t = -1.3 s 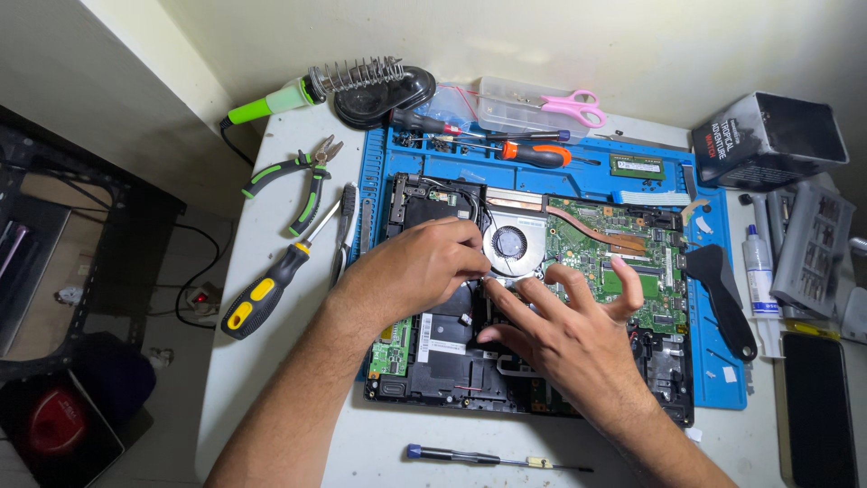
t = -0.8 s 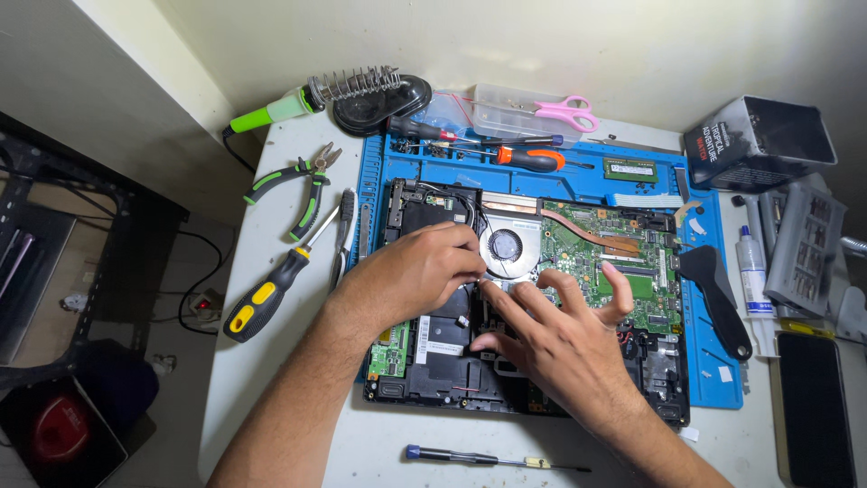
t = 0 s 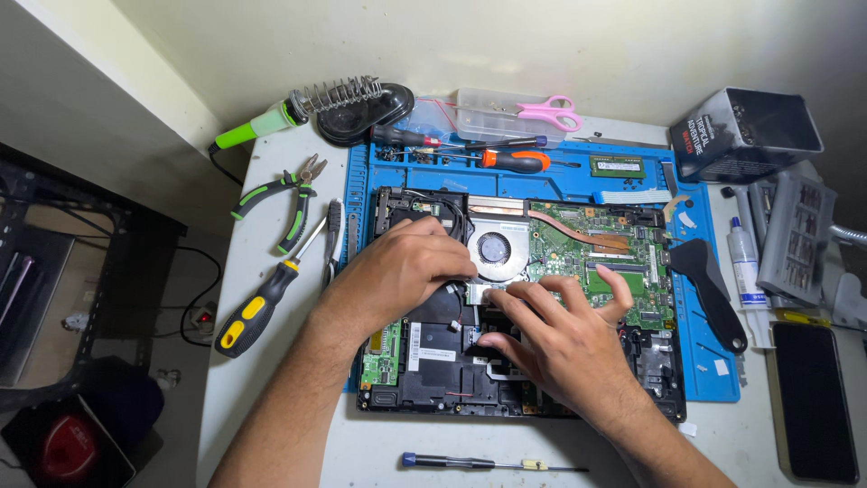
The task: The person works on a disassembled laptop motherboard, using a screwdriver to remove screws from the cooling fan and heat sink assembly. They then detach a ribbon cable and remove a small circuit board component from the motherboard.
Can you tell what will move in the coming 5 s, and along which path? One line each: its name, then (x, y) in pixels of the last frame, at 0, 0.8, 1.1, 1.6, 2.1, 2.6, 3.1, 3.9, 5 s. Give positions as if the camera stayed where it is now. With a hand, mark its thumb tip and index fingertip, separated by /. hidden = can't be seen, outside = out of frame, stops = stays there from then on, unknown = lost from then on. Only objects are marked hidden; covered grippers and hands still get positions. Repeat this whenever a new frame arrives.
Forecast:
left hand: (456, 282)/(475, 274) (448, 291)/(466, 285) (454, 285)/(464, 281) (447, 285)/(465, 279) (444, 293)/(465, 288) (444, 294)/(462, 290) (444, 289)/(460, 291) (451, 288)/(465, 288) (453, 264)/(457, 258)
right hand: (476, 332)/(492, 297) (475, 332)/(485, 295) (475, 333)/(483, 294) (474, 333)/(484, 292) (475, 333)/(480, 291) (469, 335)/(476, 293) (467, 337)/(474, 292) (467, 338)/(476, 292) (472, 348)/(482, 295)

